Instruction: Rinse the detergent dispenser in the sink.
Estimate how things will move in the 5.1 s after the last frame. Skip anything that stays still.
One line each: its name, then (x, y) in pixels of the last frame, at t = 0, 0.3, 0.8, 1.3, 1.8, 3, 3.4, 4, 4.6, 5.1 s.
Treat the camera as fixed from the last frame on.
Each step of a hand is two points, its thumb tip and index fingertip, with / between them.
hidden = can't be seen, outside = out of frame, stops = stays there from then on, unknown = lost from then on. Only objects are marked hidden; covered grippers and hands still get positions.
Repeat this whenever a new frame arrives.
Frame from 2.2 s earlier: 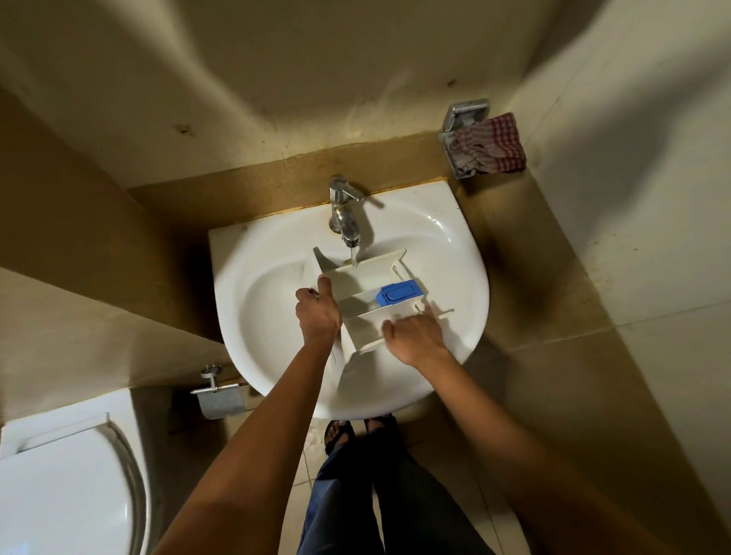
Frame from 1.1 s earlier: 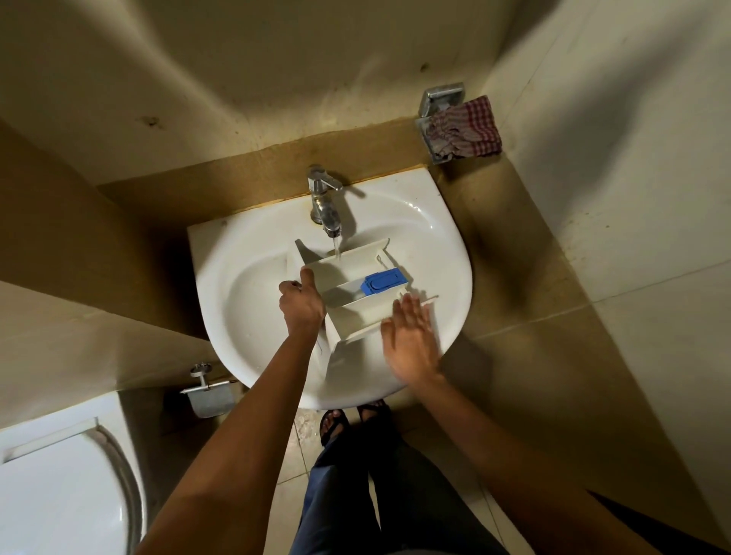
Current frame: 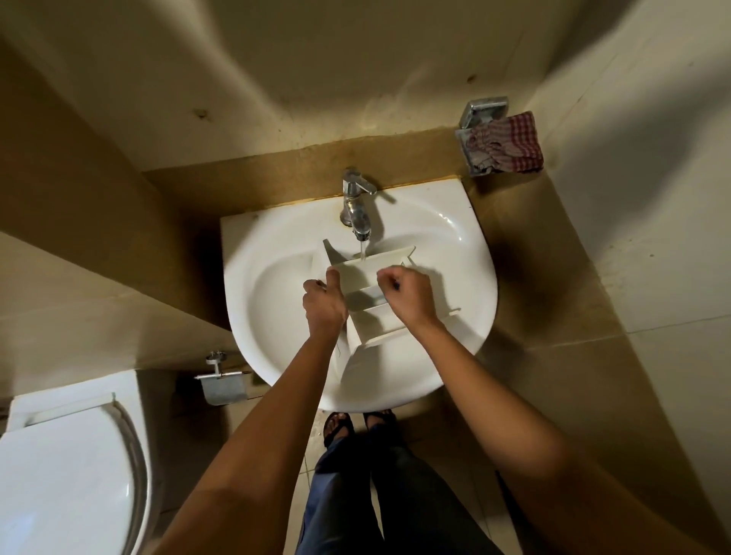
white detergent drawer with blue insert: (376, 301) (376, 299) (378, 297) (392, 291) (391, 287) (386, 298) (384, 298) (373, 302) (374, 295) (373, 291)
left hand: (329, 267)/(326, 287) (329, 268)/(327, 288) (334, 268)/(330, 280) (330, 277)/(344, 288) (336, 280)/(352, 286) (339, 288)/(332, 328) (333, 282)/(324, 317) (320, 254)/(306, 274) (326, 266)/(318, 281) (325, 268)/(321, 279)
right hand: (383, 275)/(380, 286) (363, 241)/(356, 240) (360, 242)/(350, 236) (359, 245)/(351, 241) (355, 252)/(345, 243) (375, 267)/(385, 272) (376, 270)/(396, 271) (389, 292)/(377, 293) (391, 299)/(379, 299) (359, 267)/(370, 279)

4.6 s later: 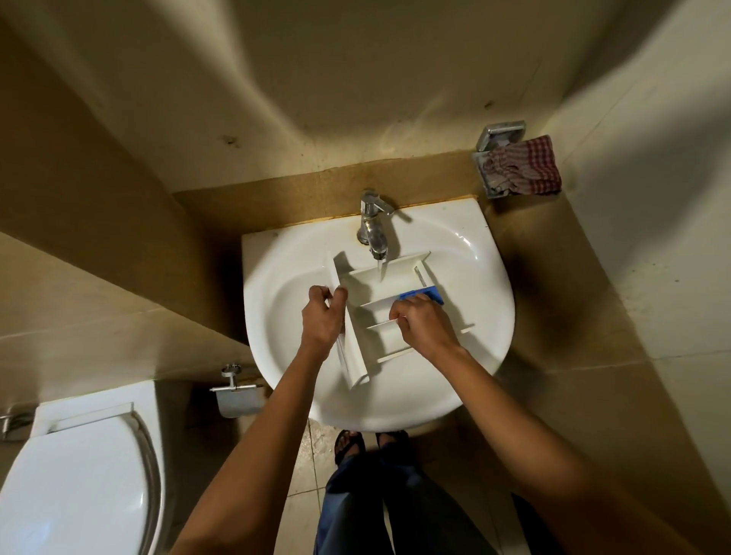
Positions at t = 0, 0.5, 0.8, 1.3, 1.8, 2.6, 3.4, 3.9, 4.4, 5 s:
white detergent drawer with blue insert: (389, 314) (388, 309) (390, 309) (388, 308) (388, 310) (402, 312) (408, 302) (396, 309) (385, 318) (384, 329)
left hand: (343, 285)/(335, 299) (341, 286)/(338, 297) (338, 288)/(338, 296) (338, 286)/(328, 300) (356, 280)/(347, 314) (350, 277)/(368, 318) (344, 292)/(380, 309) (334, 279)/(352, 315) (340, 282)/(341, 319) (352, 282)/(342, 325)
right hand: (406, 318)/(394, 317) (375, 286)/(385, 296) (382, 294)/(394, 307) (371, 291)/(377, 297) (369, 295)/(371, 299) (391, 292)/(396, 299) (446, 255)/(458, 253) (445, 279)/(436, 282) (363, 323)/(374, 336) (374, 348)/(367, 351)

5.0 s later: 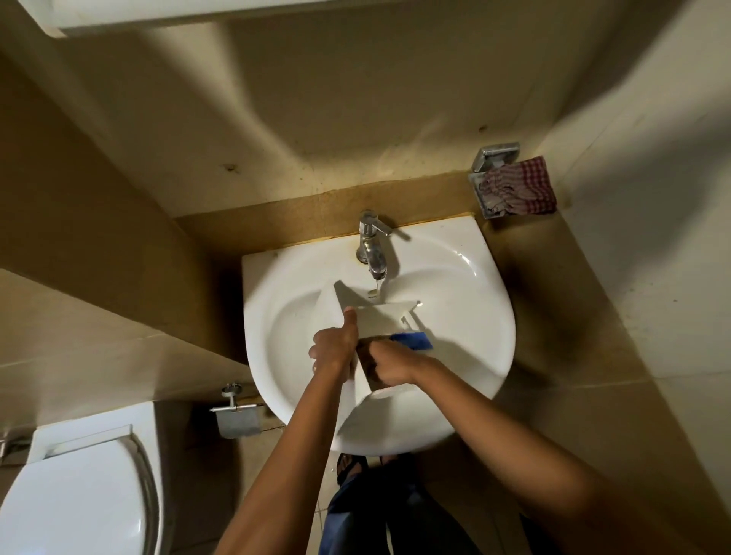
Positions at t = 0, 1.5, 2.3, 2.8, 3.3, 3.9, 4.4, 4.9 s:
white detergent drawer with blue insert: (385, 349) (381, 332) (382, 330) (382, 330) (382, 332) (380, 334) (353, 349) (362, 343)
left hand: (352, 303)/(342, 345) (350, 334)/(346, 334) (351, 332)/(353, 332) (351, 330)/(349, 331) (352, 329)/(345, 334) (354, 329)/(351, 340) (364, 325)/(303, 322) (341, 328)/(312, 338)
right hand: (375, 369)/(368, 372) (377, 281)/(368, 277) (356, 346)/(362, 351) (374, 355)/(368, 358) (369, 352)/(363, 351) (377, 348)/(376, 342) (423, 316)/(412, 311) (395, 278)/(387, 280)

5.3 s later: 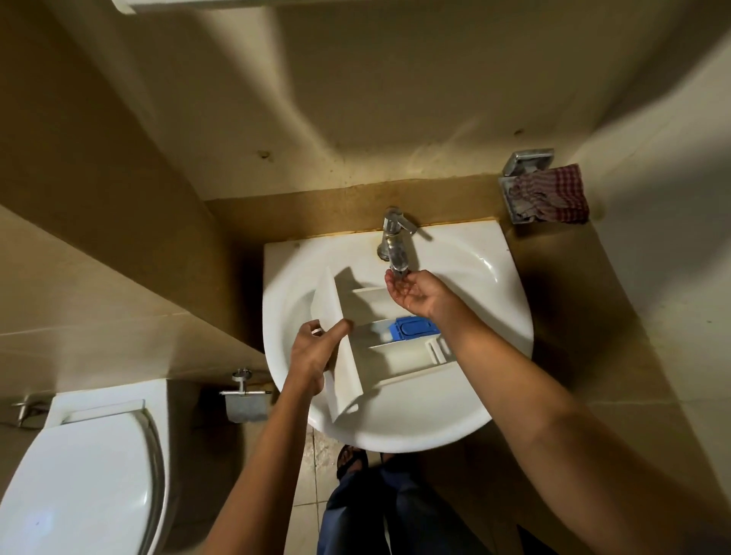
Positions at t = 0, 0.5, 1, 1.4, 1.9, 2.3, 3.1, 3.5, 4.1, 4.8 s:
white detergent drawer with blue insert: (382, 334) (397, 330) (400, 329) (401, 331) stops
left hand: (352, 323)/(331, 323) (370, 323)/(352, 319) (370, 322)/(352, 318) (369, 325)/(352, 321) (372, 320)/(352, 319) (372, 318)/(353, 319) (378, 313)/(364, 324) (375, 309)/(354, 324) (372, 305)/(354, 322) (371, 301)/(358, 321)
right hand: (397, 278)/(389, 274) (386, 290)/(380, 290) (383, 350)/(383, 353) (384, 351)/(378, 343) (388, 350)/(386, 345) (391, 341)/(401, 338) (398, 278)/(389, 275) (394, 287)/(390, 285) (410, 363)/(419, 375) (407, 362)/(424, 379)

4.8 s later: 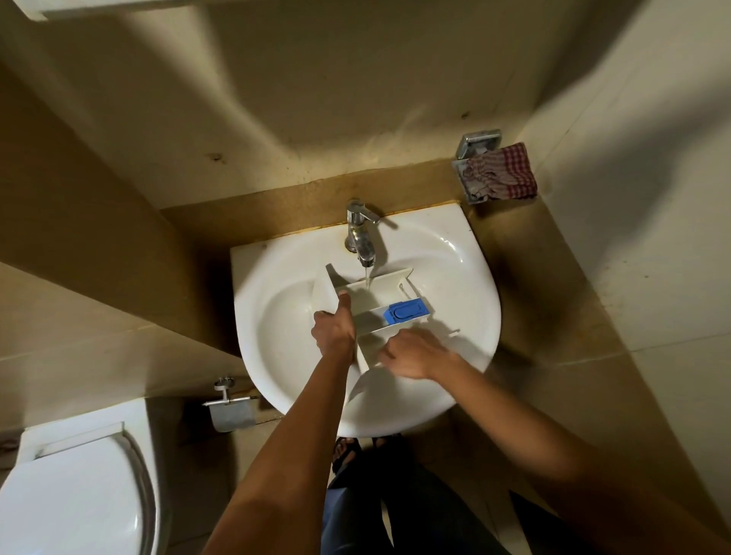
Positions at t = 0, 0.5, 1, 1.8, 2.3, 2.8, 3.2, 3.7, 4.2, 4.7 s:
left hand: (341, 293)/(332, 315) (339, 292)/(329, 315) (338, 292)/(327, 314) (328, 319)/(332, 322) (328, 322)/(326, 322) (326, 331)/(332, 327) (303, 328)/(332, 337) (288, 328)/(330, 344) (281, 318)/(332, 337) (266, 317)/(291, 333)
right hand: (381, 347)/(399, 362) (386, 311)/(381, 322) (364, 268)/(355, 262) (323, 305)/(313, 281) (343, 341)/(326, 323) (373, 255)/(364, 260) (338, 278)/(332, 280) (327, 321)/(313, 297) (359, 378)/(330, 349) (321, 341)/(303, 310)

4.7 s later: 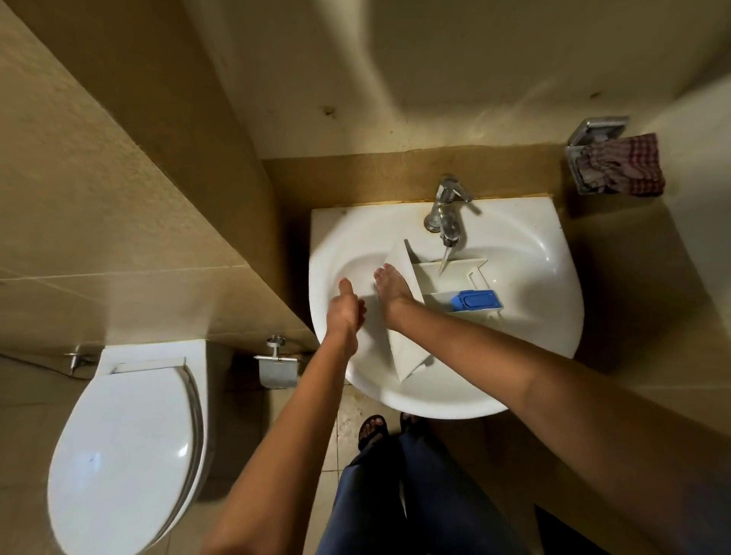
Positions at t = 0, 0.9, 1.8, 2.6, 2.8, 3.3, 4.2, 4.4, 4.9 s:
left hand: (341, 281)/(363, 300) (410, 266)/(392, 287) (408, 254)/(409, 286) (409, 254)/(389, 284) (408, 255)/(391, 285) (407, 256)/(389, 285) (409, 257)/(393, 287) stops
right hand: (385, 315)/(371, 282) (397, 324)/(395, 300) (418, 339)/(413, 287) (440, 254)/(442, 246) (426, 283)/(421, 294) (415, 302)/(416, 307) (445, 251)/(441, 248) (443, 255)/(442, 247) (441, 311)/(446, 318)

